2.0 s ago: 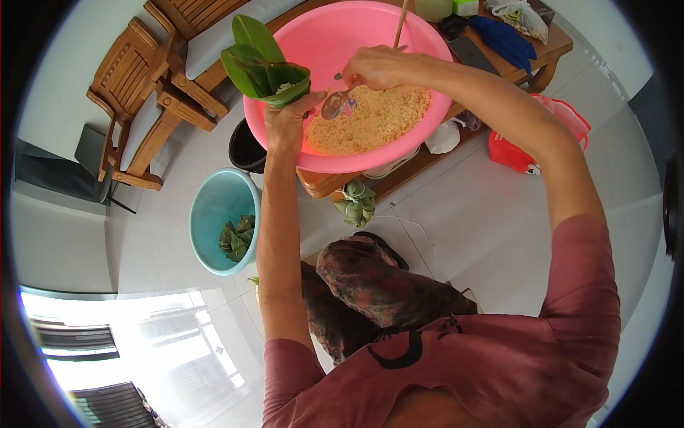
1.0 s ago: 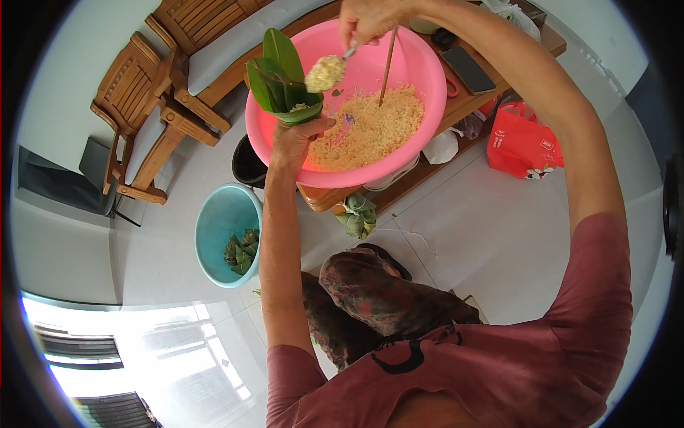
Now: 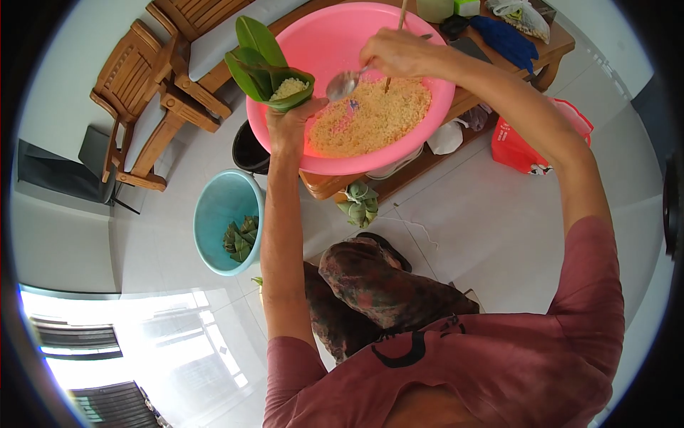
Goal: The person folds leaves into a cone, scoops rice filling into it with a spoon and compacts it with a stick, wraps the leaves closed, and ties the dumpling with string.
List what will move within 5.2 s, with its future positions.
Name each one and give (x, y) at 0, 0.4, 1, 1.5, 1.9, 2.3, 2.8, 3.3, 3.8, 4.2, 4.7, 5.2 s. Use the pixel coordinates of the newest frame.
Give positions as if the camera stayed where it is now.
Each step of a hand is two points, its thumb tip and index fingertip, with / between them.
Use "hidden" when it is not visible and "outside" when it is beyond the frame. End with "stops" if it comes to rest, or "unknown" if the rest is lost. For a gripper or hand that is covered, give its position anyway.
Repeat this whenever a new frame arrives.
metal spoon: (356, 76) (345, 119) (344, 43) (308, 53) (374, 57) (369, 108) stops
wooden stick: (399, 34) (399, 34) (399, 34) (399, 34) (399, 34) (399, 34) (399, 34) (344, 3) (264, 24) (252, 27) (248, 13) (261, 34)
left hand: (325, 101)/(312, 90) (326, 103)/(312, 91) (329, 105)/(317, 94) (331, 105)/(317, 87) (325, 102)/(309, 91) (325, 102)/(310, 89) (328, 102)/(312, 88) (333, 105)/(318, 87) (338, 115)/(323, 89) (335, 111)/(320, 87) (335, 112)/(320, 89) (335, 106)/(320, 85)
right hand: (376, 61)/(364, 61) (357, 104)/(349, 108) (362, 32)/(352, 34) (333, 44)/(320, 42) (387, 48)/(383, 47) (391, 53)/(385, 48) (396, 56)/(407, 58) outside (264, 43)/(274, 48) (256, 49)/(267, 51) (248, 16)/(260, 17) (267, 62)/(280, 66)

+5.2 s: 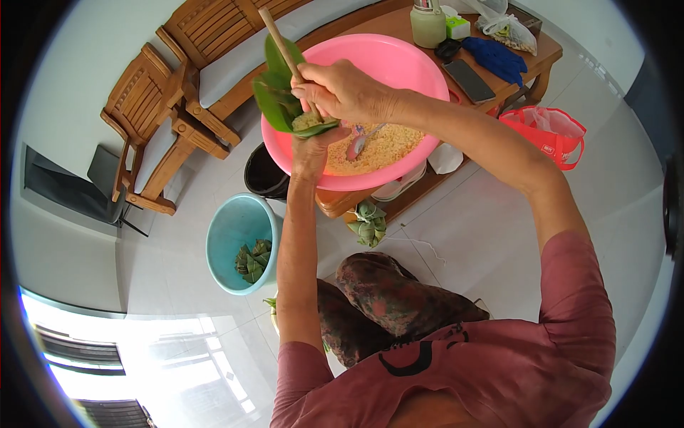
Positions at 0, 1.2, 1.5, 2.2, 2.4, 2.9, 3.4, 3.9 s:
wooden stick: (291, 63) (294, 53) (290, 67) (293, 45) (292, 47) (307, 39) (289, 63) (300, 46)
right hand: (292, 88)/(301, 92) (297, 74)/(301, 77) (293, 94)/(296, 95) (294, 69)/(298, 72) (292, 71)/(300, 79) (301, 54)/(305, 62) (296, 85)/(304, 90) (292, 50)/(300, 65)

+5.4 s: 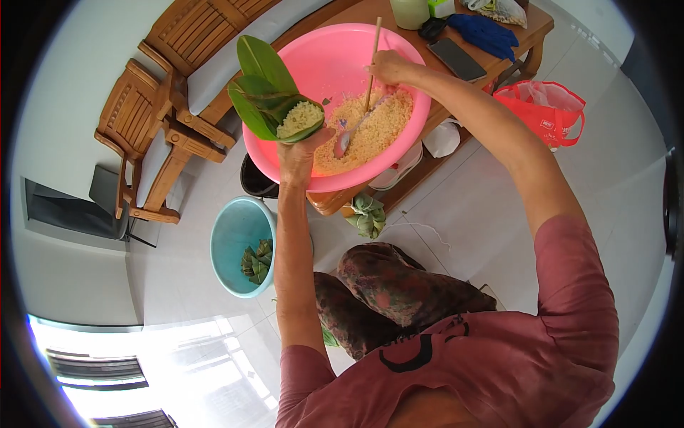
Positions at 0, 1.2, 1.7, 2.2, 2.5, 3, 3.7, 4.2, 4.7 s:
green leaf dumpling wrapper: (275, 101) (270, 101) (271, 99) (275, 101) (265, 106) (260, 110) stops
metal spoon: (358, 123) (358, 123) (358, 123) (358, 123) (358, 123) (354, 104) (349, 82) (346, 112) (272, 91)
right hand: (364, 69)/(378, 79) (307, 117)/(295, 117) (310, 126)/(312, 122) (305, 96)/(296, 95) (339, 111)/(338, 108) (340, 117)/(333, 117) (328, 115)/(329, 116) (357, 100)/(362, 99) (315, 78)/(310, 74)

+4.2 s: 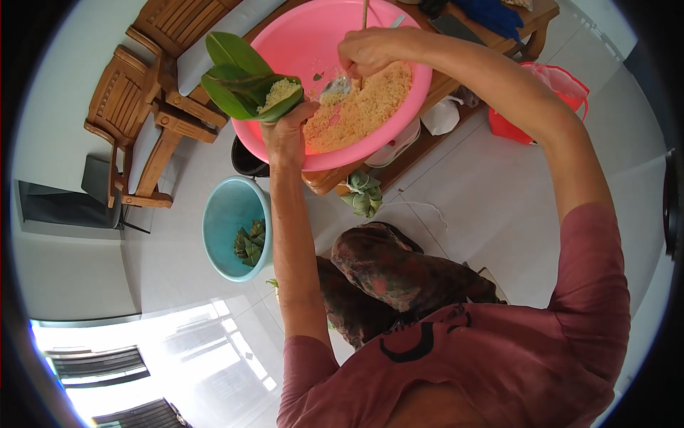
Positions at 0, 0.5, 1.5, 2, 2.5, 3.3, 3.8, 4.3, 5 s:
green leaf dumpling wrapper: (250, 86) (248, 84) (248, 85) (250, 83) (254, 81) (252, 87) (238, 94) (249, 90) (247, 90)
metal spoon: (344, 82) (275, 52) (284, 91) (284, 74) (287, 89) (341, 106) (342, 109) (350, 103) hidden
left hand: (316, 108)/(299, 93) (318, 107)/(301, 92) (318, 106)/(295, 86) (320, 107)/(300, 87) (323, 105)/(303, 87) (336, 113)/(321, 92) (322, 119)/(293, 97) (331, 118)/(305, 97) (330, 118)/(314, 97)
right hand: (354, 73)/(359, 72) (308, 48)/(303, 44) (315, 80)/(302, 85) (313, 65)/(303, 69) (307, 83)/(300, 86) (324, 95)/(321, 94) (371, 96)/(369, 95) (395, 110)/(390, 107) (291, 109)/(290, 106)

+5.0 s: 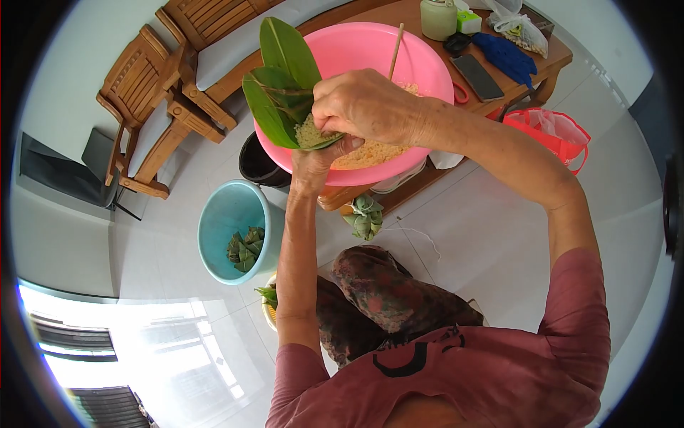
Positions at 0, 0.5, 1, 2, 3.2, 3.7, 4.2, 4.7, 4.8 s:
green leaf dumpling wrapper: (286, 98) (287, 98) (285, 100) (287, 92) (298, 91) (294, 91) (306, 83) (336, 89) (350, 93)
left hand: (360, 140)/(347, 118) (360, 140)/(347, 114) (354, 140)/(335, 115) (321, 111)/(335, 110) (344, 121)/(342, 116) (343, 121)/(343, 117) (354, 128)/(349, 119) (369, 127)/(368, 119) (368, 125)/(368, 118)
right hand: (328, 125)/(327, 122) (337, 134)/(339, 130) (354, 91)/(353, 89) (326, 113)/(324, 115) (338, 114)/(333, 93) (317, 103)/(321, 79) (318, 126)/(306, 114) (332, 130)/(321, 116) (336, 130)/(319, 120)

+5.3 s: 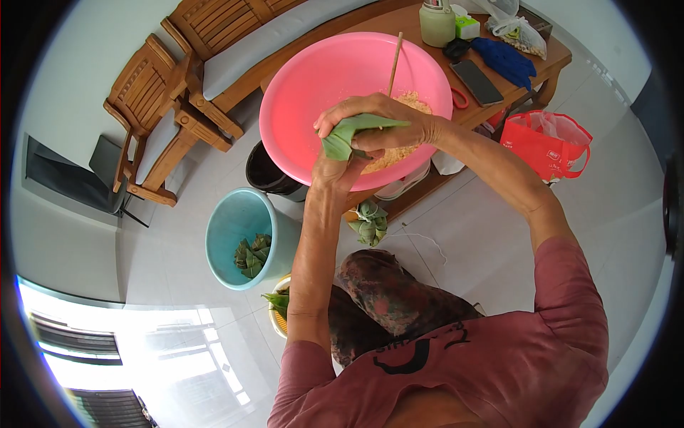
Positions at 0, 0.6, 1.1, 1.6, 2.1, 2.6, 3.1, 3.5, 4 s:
green leaf dumpling wrapper: (351, 135) (369, 146) (360, 141) (348, 141) (346, 159) (367, 199) (361, 216) (359, 215) (339, 255)
left hand: (358, 124)/(366, 121) (296, 119)/(349, 108) (331, 122)/(351, 110) (325, 120)/(345, 102) (331, 133)/(354, 132) (354, 140)/(379, 152) (356, 168)/(375, 166) (335, 194)/(377, 176) (364, 245)/(360, 224)
right hand: (356, 143)/(327, 134) (352, 154)/(332, 146) (357, 150)/(338, 113) (366, 151)/(358, 117) (388, 155)/(366, 131) (386, 195)/(371, 192) (380, 214)/(373, 210) (375, 225)/(370, 170) (361, 273)/(339, 231)

